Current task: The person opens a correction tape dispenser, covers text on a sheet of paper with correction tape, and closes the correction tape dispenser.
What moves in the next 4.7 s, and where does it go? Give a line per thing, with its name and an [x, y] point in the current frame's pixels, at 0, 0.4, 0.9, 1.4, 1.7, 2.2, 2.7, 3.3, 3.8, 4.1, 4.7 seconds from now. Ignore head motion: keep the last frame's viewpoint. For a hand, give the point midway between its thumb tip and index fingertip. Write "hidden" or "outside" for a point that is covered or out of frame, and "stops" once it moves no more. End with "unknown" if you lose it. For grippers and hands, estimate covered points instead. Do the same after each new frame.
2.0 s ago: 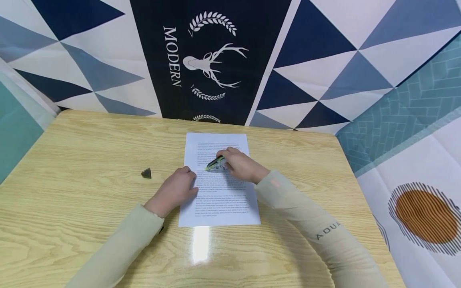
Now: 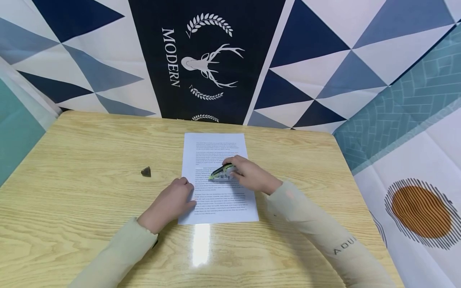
green and black correction tape dispenser: [224, 171] [217, 182] [211, 186] [209, 187] [209, 187] [209, 185] [209, 187] [208, 187] [207, 187] [209, 187] [214, 187]
right hand: [233, 169] [226, 179] [219, 184] [217, 185] [216, 185] [218, 182] [217, 183] [216, 184] [216, 183] [218, 183] [223, 184]

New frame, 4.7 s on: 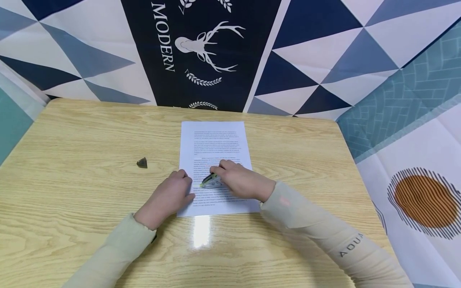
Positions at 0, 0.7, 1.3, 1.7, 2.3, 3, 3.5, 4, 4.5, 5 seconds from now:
green and black correction tape dispenser: [212, 179] [219, 179] [220, 179] [221, 179] [221, 180] [223, 179] [226, 177] [228, 174] [234, 172] [237, 173]
left hand: [198, 192] [198, 192] [198, 193] [198, 193] [198, 192] [198, 191] [198, 190] [194, 184] [167, 173] [149, 165]
right hand: [223, 176] [229, 176] [231, 176] [232, 177] [232, 177] [233, 177] [237, 174] [240, 172] [245, 168] [249, 170]

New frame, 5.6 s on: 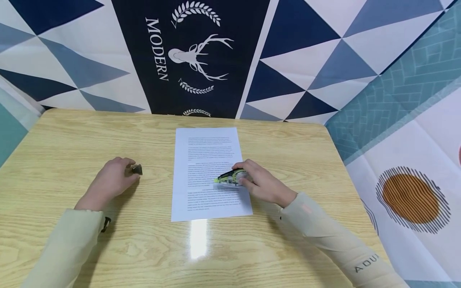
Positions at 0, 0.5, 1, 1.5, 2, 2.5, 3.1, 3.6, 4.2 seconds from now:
small dark dispenser cap: [138, 170] [137, 169] [139, 170] [142, 171] [148, 170] [158, 174] [165, 175] [173, 177] [180, 178]
left hand: [144, 170] [146, 172] [148, 174] [151, 175] [157, 172] [167, 176] [174, 177] [181, 178] [188, 179]

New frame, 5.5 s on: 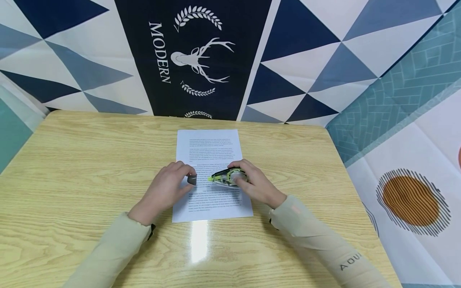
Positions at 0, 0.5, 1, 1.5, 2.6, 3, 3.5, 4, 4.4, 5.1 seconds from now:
small dark dispenser cap: [192, 180] [196, 180] [198, 181] [200, 181] [201, 181] stops
left hand: [201, 182] [205, 182] [207, 183] [209, 183] [210, 183] [211, 181] stops

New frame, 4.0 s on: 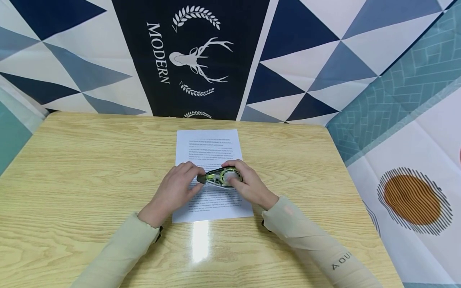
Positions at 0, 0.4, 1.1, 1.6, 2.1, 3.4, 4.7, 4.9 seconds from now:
green and black correction tape dispenser: [223, 177] [223, 178] [226, 180] [236, 172] [249, 164] [271, 158] stops
small dark dispenser cap: [202, 179] [202, 180] [203, 179] [216, 164] [235, 149] [266, 141] [265, 143] [264, 144]
left hand: [211, 180] [210, 181] [211, 179] [200, 175] [193, 172] [194, 171] [194, 176] [194, 176]
right hand: [233, 171] [232, 171] [235, 175] [247, 167] [263, 159] [286, 155] stops

